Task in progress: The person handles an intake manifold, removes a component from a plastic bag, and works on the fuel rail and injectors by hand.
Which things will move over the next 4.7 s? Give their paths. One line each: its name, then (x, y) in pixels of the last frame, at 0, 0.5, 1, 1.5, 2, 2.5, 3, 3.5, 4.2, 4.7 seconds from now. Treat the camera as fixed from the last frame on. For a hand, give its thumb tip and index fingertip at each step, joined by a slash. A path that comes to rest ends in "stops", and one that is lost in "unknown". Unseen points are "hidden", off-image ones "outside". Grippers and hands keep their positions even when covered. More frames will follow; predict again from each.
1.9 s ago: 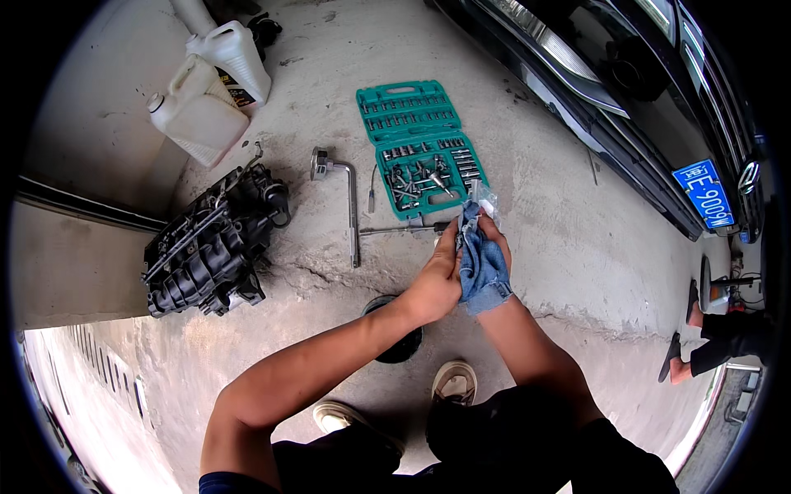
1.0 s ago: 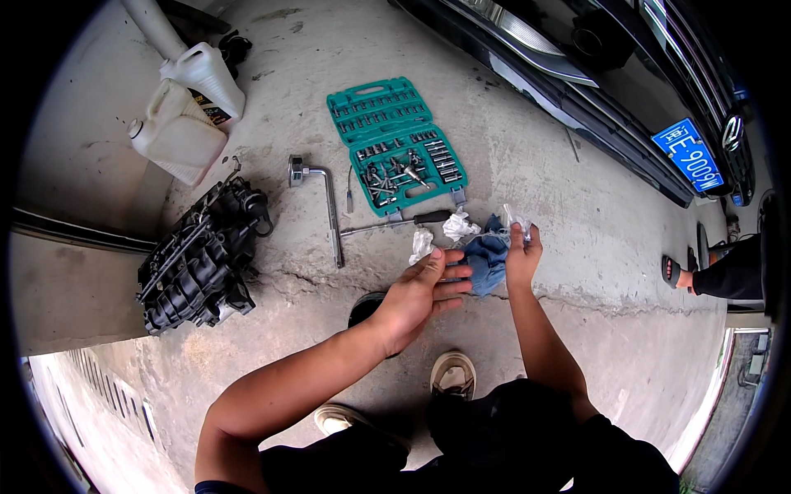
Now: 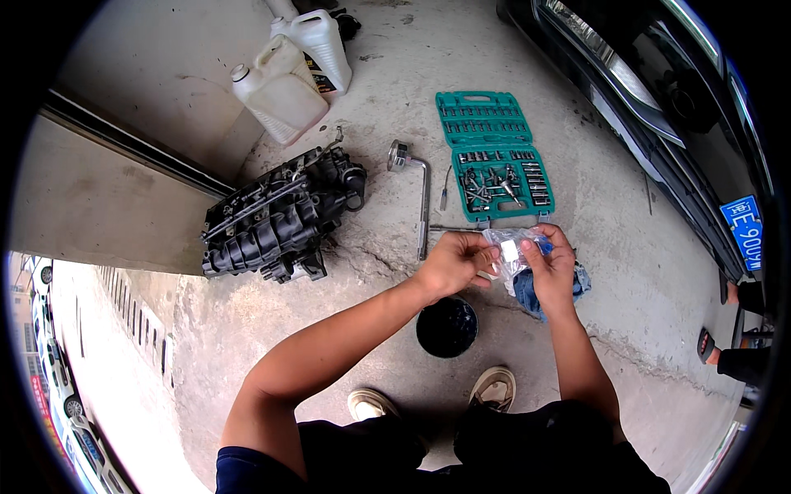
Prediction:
small clear plastic bag with white label: (513, 252) (494, 257) (494, 255) (500, 254) (504, 248) (506, 252) (503, 247) (475, 147) (463, 136) (463, 136)
small blue O-ring: hidden hidden hidden hidden hidden hidden hidden (523, 205) (473, 194) (464, 189)
left hand: (498, 256)/(499, 257) (491, 251)/(490, 258) (484, 256)/(483, 260) (495, 268)/(493, 274) (485, 242)/(491, 239) (487, 248)/(499, 238) (477, 248)/(481, 235) (459, 157)/(455, 155) (470, 191)/(470, 194) (460, 181)/(462, 183)
right hand: (524, 241)/(531, 229) (491, 272)/(500, 260) (496, 257)/(499, 259) (505, 266)/(495, 253) (503, 261)/(499, 229) (505, 269)/(494, 250) (513, 257)/(511, 245) (529, 202)/(526, 198) (477, 196)/(473, 187) (504, 175)/(508, 165)

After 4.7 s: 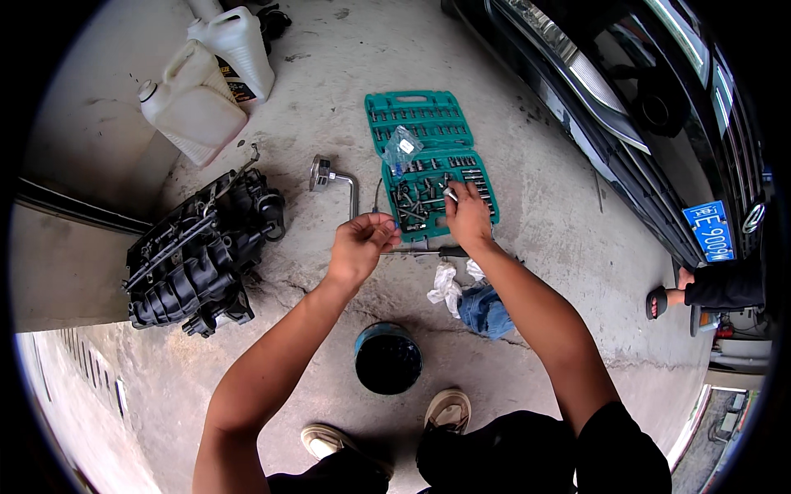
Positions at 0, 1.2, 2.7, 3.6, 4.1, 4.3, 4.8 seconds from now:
small blue O-ring: (395, 231) outside outside hidden hidden hidden hidden
metal fuel injector: (451, 194) (553, 352) (500, 320) (464, 298) (480, 295) (461, 266) (457, 245)
left hand: (390, 222)/(392, 223) outside outside/(535, 446) (366, 390)/(459, 387) (431, 415)/(497, 387) (415, 369)/(472, 339) (324, 261)/(329, 248)
right hand: (444, 201)/(449, 188) outside outside/(524, 488) (487, 420)/(511, 393) (515, 432)/(563, 373) (521, 412)/(566, 340) (460, 271)/(458, 260)

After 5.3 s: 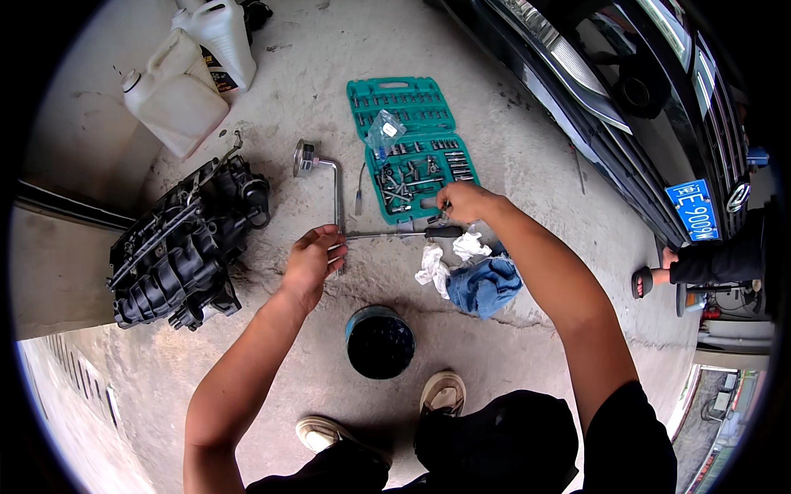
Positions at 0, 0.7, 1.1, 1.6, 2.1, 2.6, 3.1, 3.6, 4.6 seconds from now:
black intake manifold: (185, 245) (185, 245) (185, 245) (185, 245) (185, 245) (185, 245) (185, 245) (185, 245) (172, 256)
small metal retaining ring: hidden hidden hidden hidden (409, 259) (462, 334) (452, 335) hidden hidden
left hand: (332, 233)/(336, 229) (310, 233)/(316, 227) (296, 230)/(304, 224) (312, 231)/(319, 225) (396, 274)/(395, 239) (434, 342)/(445, 310) (425, 350)/(433, 329) (348, 373)/(349, 346) (84, 266)/(105, 272)
right hand: (450, 215)/(441, 209) (387, 174)/(385, 163) (385, 175)/(378, 163) (370, 172)/(367, 158) (413, 265)/(419, 226) (489, 342)/(500, 315) (522, 272)/(507, 265) (368, 325)/(325, 306) (191, 223)/(212, 243)

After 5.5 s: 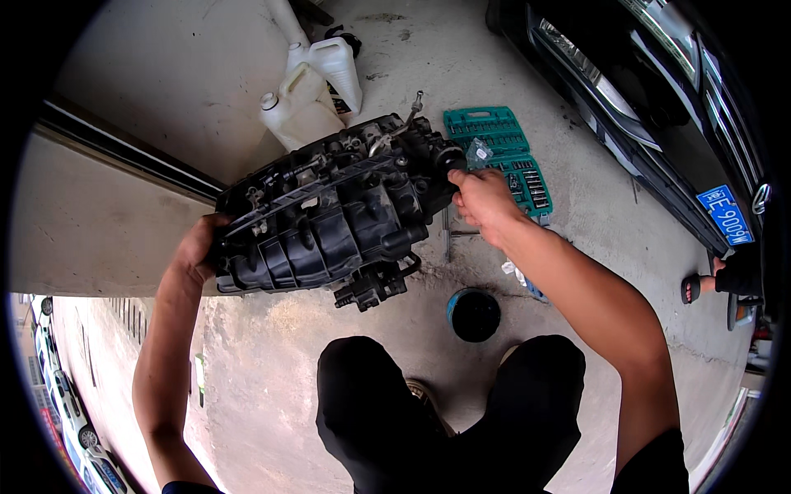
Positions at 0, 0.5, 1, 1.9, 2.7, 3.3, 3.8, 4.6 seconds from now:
black intake manifold: (331, 210) (535, 281) (556, 378) (503, 412) (495, 432) stops
small metal retaining ring: hidden hidden hidden hidden hidden (621, 269) (584, 280) (578, 288)
metal fuel injector: hidden hidden hidden (501, 295) (558, 262) (580, 290) (569, 284) (569, 288)
left hand: (224, 218)/(241, 223) (586, 392)/(545, 317) (605, 458)/(576, 395) (506, 306)/(514, 287) (567, 260)/(560, 255) (568, 312)/(575, 286) (567, 304)/(572, 279) (570, 308)/(573, 265)
right hand: (449, 172)/(455, 188) (749, 349)/(739, 370) (709, 435)/(699, 445) (663, 439)/(655, 444) (692, 260)/(666, 270) (618, 280)/(622, 256) (600, 290)/(601, 265) (580, 299)/(577, 272)

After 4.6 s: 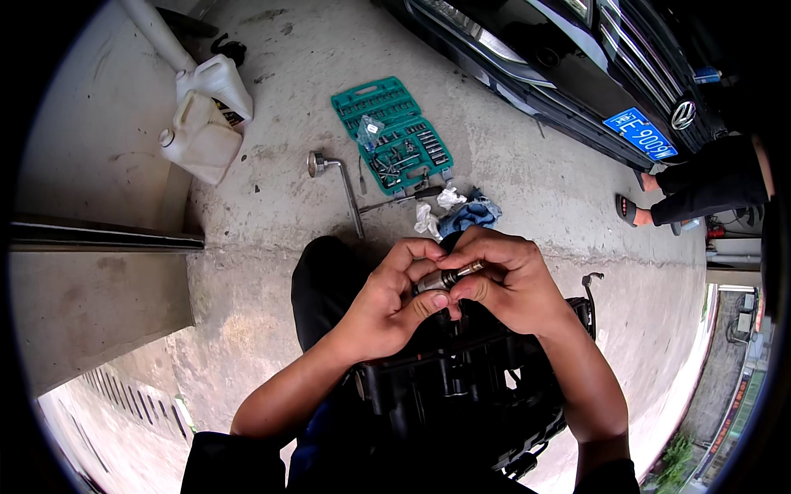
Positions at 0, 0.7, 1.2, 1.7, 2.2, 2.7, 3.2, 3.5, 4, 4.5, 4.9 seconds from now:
small metal retaining ring: (449, 278) (443, 266) (444, 261) (388, 243) hidden hidden hidden hidden hidden hidden hidden
metal fuel injector: (439, 280) (437, 268) (438, 264) (389, 248) (359, 193) (357, 173) (356, 158) (380, 174) (386, 206) (391, 188) (407, 192)
left hand: (447, 296)/(443, 256) (442, 282)/(447, 247) (441, 281)/(447, 246) (377, 213)/(407, 239) (344, 180)/(371, 202) (331, 145)/(352, 164) (344, 148)/(372, 170) (368, 162)/(395, 184) (378, 191)/(398, 213) (384, 172)/(402, 197) (401, 176)/(412, 204)
right hand: (451, 289)/(440, 268) (457, 271)/(438, 242) (455, 274)/(442, 248) (438, 249)/(426, 204) (380, 142)/(375, 138) (367, 145)/(362, 141) (403, 123)/(403, 119) (454, 169)/(444, 166) (444, 199)/(441, 207) (479, 204)/(479, 210) (479, 220)/(479, 226)

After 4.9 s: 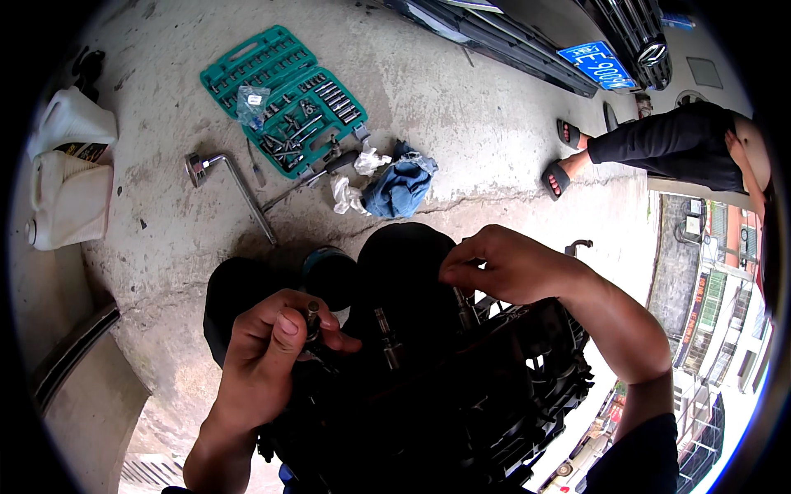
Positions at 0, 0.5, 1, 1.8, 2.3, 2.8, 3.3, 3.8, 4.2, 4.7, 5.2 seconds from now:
metal fuel injector: (311, 325) (314, 315) (324, 330) (326, 321) (318, 306) (309, 308) (296, 298) (280, 282) (268, 291) (271, 304) (289, 296)
left hand: (284, 309)/(328, 326) (292, 294)/(334, 322) (308, 317)/(340, 331) (311, 306)/(345, 320) (300, 291)/(339, 311) (291, 289)/(331, 313) (275, 280)/(318, 303) (255, 261)/(299, 267) (243, 264)/(293, 275) (243, 279)/(293, 282) (252, 291)/(306, 292)
right hand: (449, 279)/(446, 278) (454, 286)/(476, 299) (457, 287)/(479, 300) (453, 284)/(479, 292) (448, 274)/(470, 279) (445, 273)/(459, 280) (439, 267)/(448, 278) (435, 270)/(444, 274) (436, 273)/(441, 269) (439, 302)/(434, 281) (487, 236)/(480, 219)

